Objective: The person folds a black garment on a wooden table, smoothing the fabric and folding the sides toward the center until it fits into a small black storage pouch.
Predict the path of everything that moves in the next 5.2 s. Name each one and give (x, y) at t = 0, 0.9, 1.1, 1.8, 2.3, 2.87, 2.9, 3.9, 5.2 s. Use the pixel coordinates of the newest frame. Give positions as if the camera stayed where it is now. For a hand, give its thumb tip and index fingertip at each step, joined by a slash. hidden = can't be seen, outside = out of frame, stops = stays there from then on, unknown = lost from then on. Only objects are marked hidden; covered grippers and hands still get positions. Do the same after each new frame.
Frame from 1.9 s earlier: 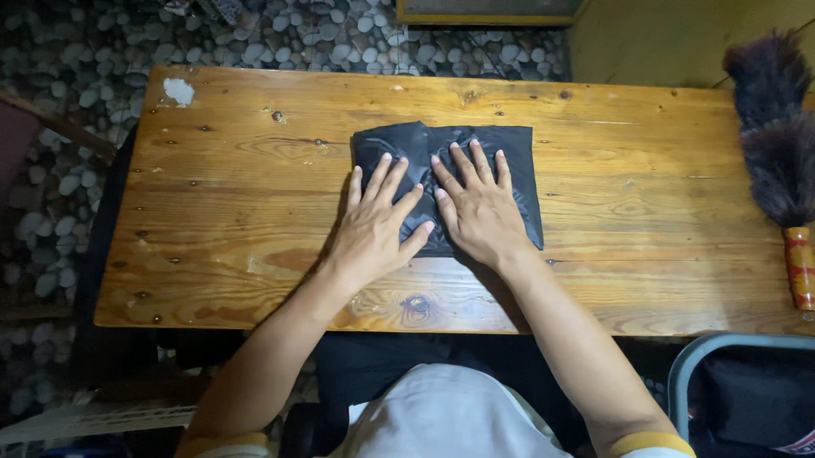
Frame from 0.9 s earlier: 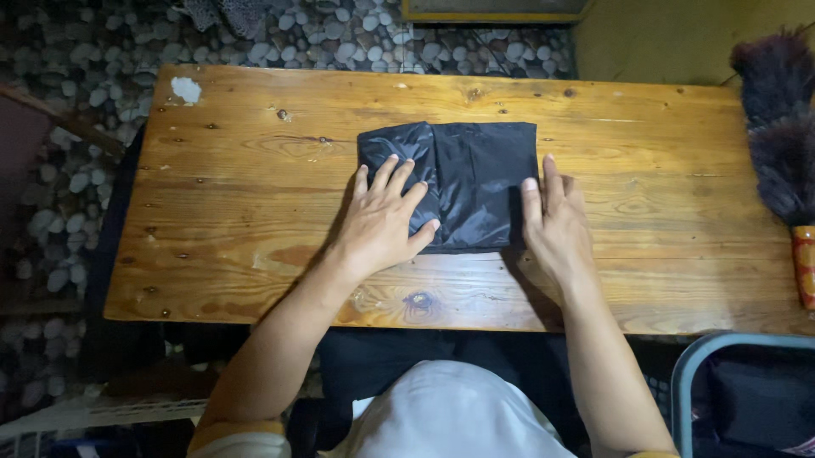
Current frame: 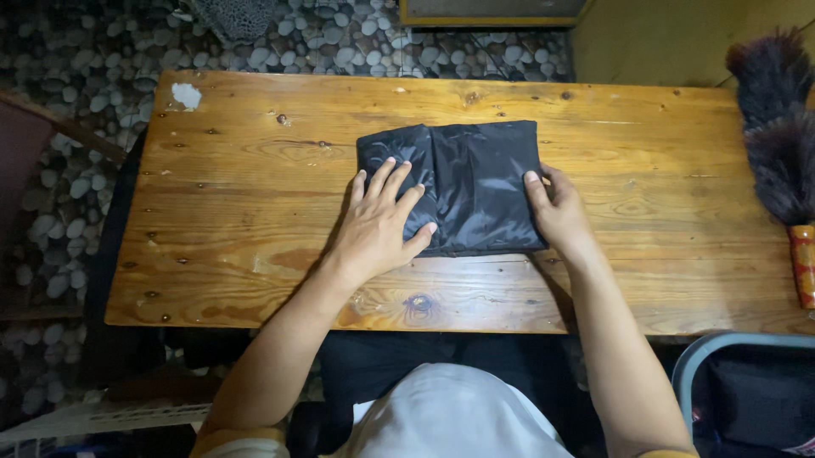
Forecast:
black folded garment: (451, 188) (455, 188) (458, 188) (462, 178) (426, 172) (421, 184) (421, 184) (472, 172) (463, 204)
left hand: (430, 231)/(420, 192) (437, 230)/(428, 182) (440, 229)/(441, 175) (451, 228)/(455, 187) (424, 225)/(417, 159) (400, 170)/(375, 149) (401, 170)/(376, 148) (457, 159)/(425, 160) (449, 139)/(435, 165)
right hand: (530, 173)/(532, 165) (536, 184)/(544, 180) (516, 207)/(538, 188) (473, 219)/(504, 202) (437, 243)/(444, 178) (458, 214)/(475, 174) (466, 194)/(494, 165) (507, 170)/(568, 137) (454, 136)/(467, 169)

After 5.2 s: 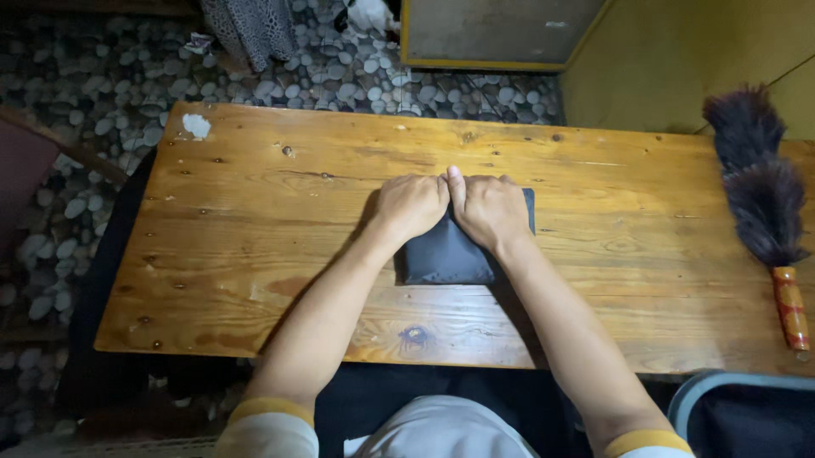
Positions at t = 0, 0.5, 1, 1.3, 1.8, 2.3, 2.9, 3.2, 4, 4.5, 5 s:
black folded garment: (461, 238) (460, 239) (462, 236) (491, 208) (504, 215) (522, 190) (522, 186) (522, 184) (509, 187) (515, 190) (503, 250)
left hand: (448, 175)/(434, 199) (443, 180)/(434, 203) (448, 173)/(432, 201) (477, 179)/(460, 157) (480, 186)/(470, 173) (494, 197)/(482, 171) (491, 187)/(480, 164) (480, 182)/(481, 178) (503, 200)/(480, 236) (506, 187)/(471, 196) (531, 241)/(507, 163)
right hand: (453, 173)/(465, 204) (452, 175)/(464, 209) (457, 171)/(471, 200) (521, 147)/(514, 178) (512, 151)/(500, 150) (553, 128)/(548, 163) (560, 125)/(550, 164) (561, 126)/(550, 170) (561, 129)/(544, 174) (562, 123)/(549, 171) (472, 180)/(490, 201)

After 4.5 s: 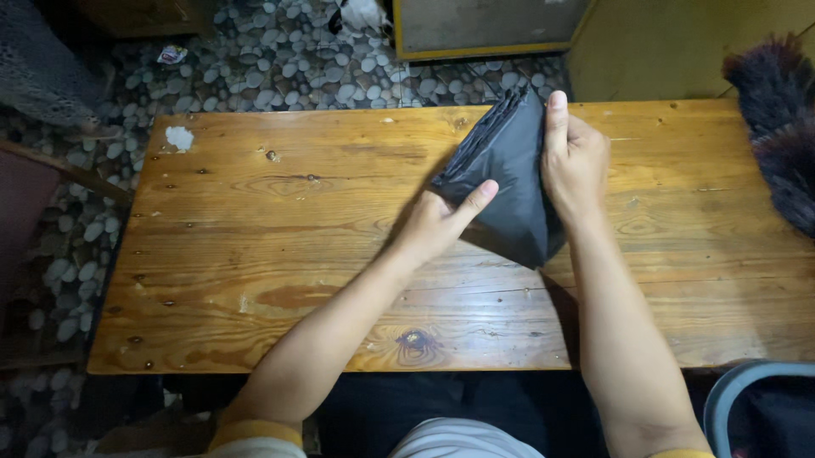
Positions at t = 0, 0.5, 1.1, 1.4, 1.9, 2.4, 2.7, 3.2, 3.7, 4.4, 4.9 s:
black folded garment: (508, 176) (502, 243) (496, 242) (490, 219) (482, 206) (459, 160) (459, 164) (470, 199) (481, 213) (484, 223) (483, 221)
left hand: (493, 172)/(460, 186) (528, 231)/(494, 146) (510, 218)/(473, 149) (470, 165)/(444, 140) (452, 159)/(450, 163) (395, 122)/(399, 125) (399, 126)/(402, 133) (439, 147)/(437, 157) (458, 156)/(455, 168) (500, 212)/(459, 149) (496, 207)/(453, 155)
right hand: (557, 98)/(548, 153) (463, 169)/(487, 191) (466, 175)/(479, 193) (475, 152)/(496, 174) (515, 120)/(513, 136) (507, 109)/(502, 126) (509, 119)/(516, 134) (466, 155)/(472, 137) (476, 150)/(492, 174) (463, 159)/(477, 181) (455, 161)/(474, 184)

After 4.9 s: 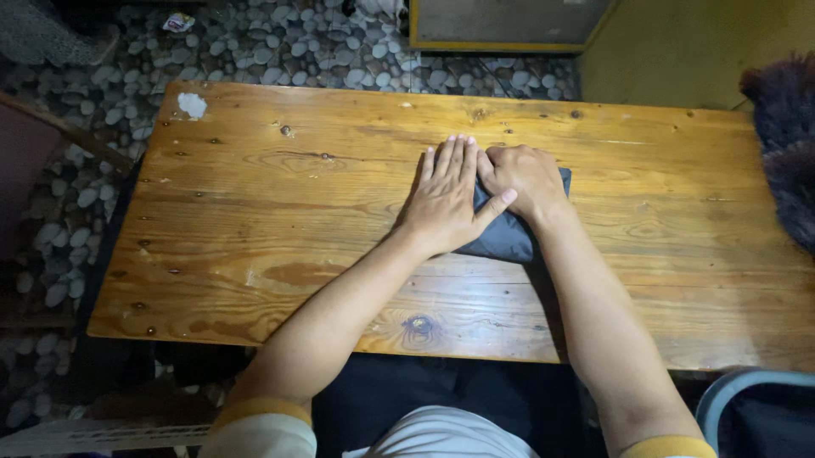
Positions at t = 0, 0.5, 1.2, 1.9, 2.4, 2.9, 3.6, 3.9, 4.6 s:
black folded garment: (497, 212) (494, 198) (484, 170) (467, 119) (461, 116) (470, 187) (483, 209) (497, 213) (503, 220)
left hand: (513, 198)/(472, 144) (470, 138)/(457, 146) (441, 119)/(425, 128) (388, 98)/(402, 101) (385, 93)/(395, 97) (447, 125)/(442, 137) (462, 142)/(459, 153) (469, 150)/(463, 173) (504, 218)/(462, 157)
right hand: (474, 150)/(489, 176) (490, 136)/(503, 162) (522, 116)/(550, 79) (491, 132)/(493, 117) (511, 121)/(503, 108) (477, 147)/(496, 100) (499, 147)/(501, 148) (490, 148)/(499, 168) (469, 156)/(483, 175)

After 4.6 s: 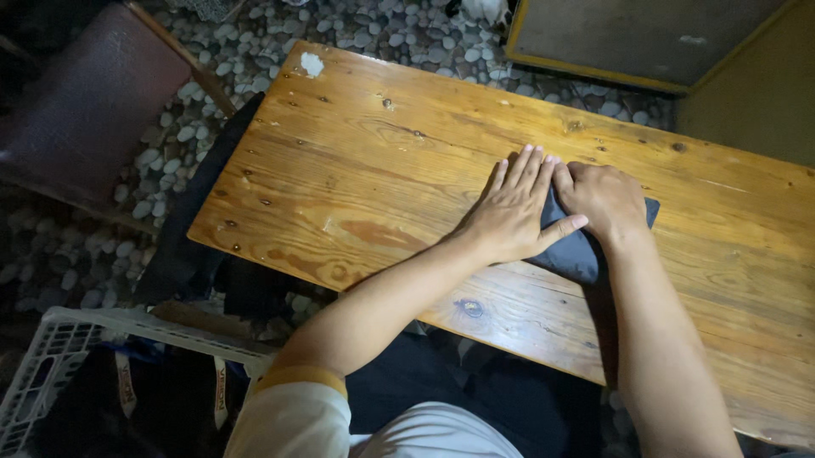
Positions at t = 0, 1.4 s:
black folded garment: (576, 232) (487, 250)
left hand: (582, 227)/(550, 161) (392, 247)/(392, 238)
right hand: (557, 162)/(564, 186) (456, 191)/(479, 205)

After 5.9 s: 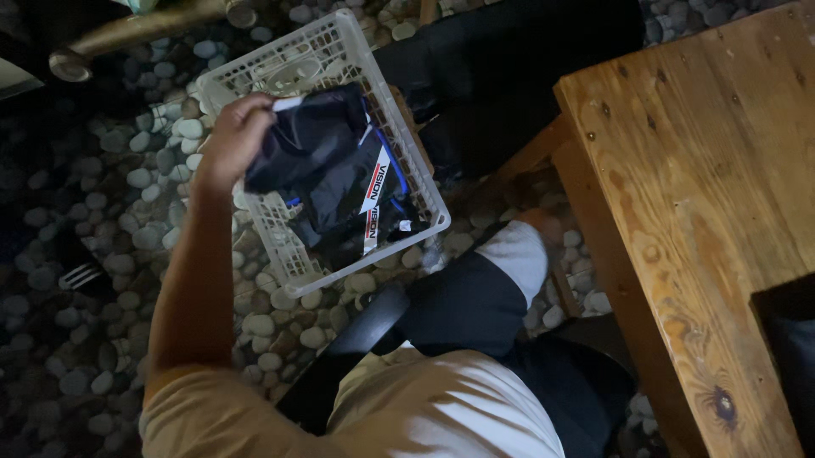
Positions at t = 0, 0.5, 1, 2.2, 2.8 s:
black folded garment: hidden hidden (796, 307) (644, 136) (477, 169)
black VISION pouch with blue trim: (308, 137) (330, 172) (299, 196) (461, 159) (456, 212)
left hand: (281, 120)/(283, 110) (308, 175)/(280, 154) (250, 199)/(241, 190) (414, 117)/(416, 109) (433, 108)/(437, 107)

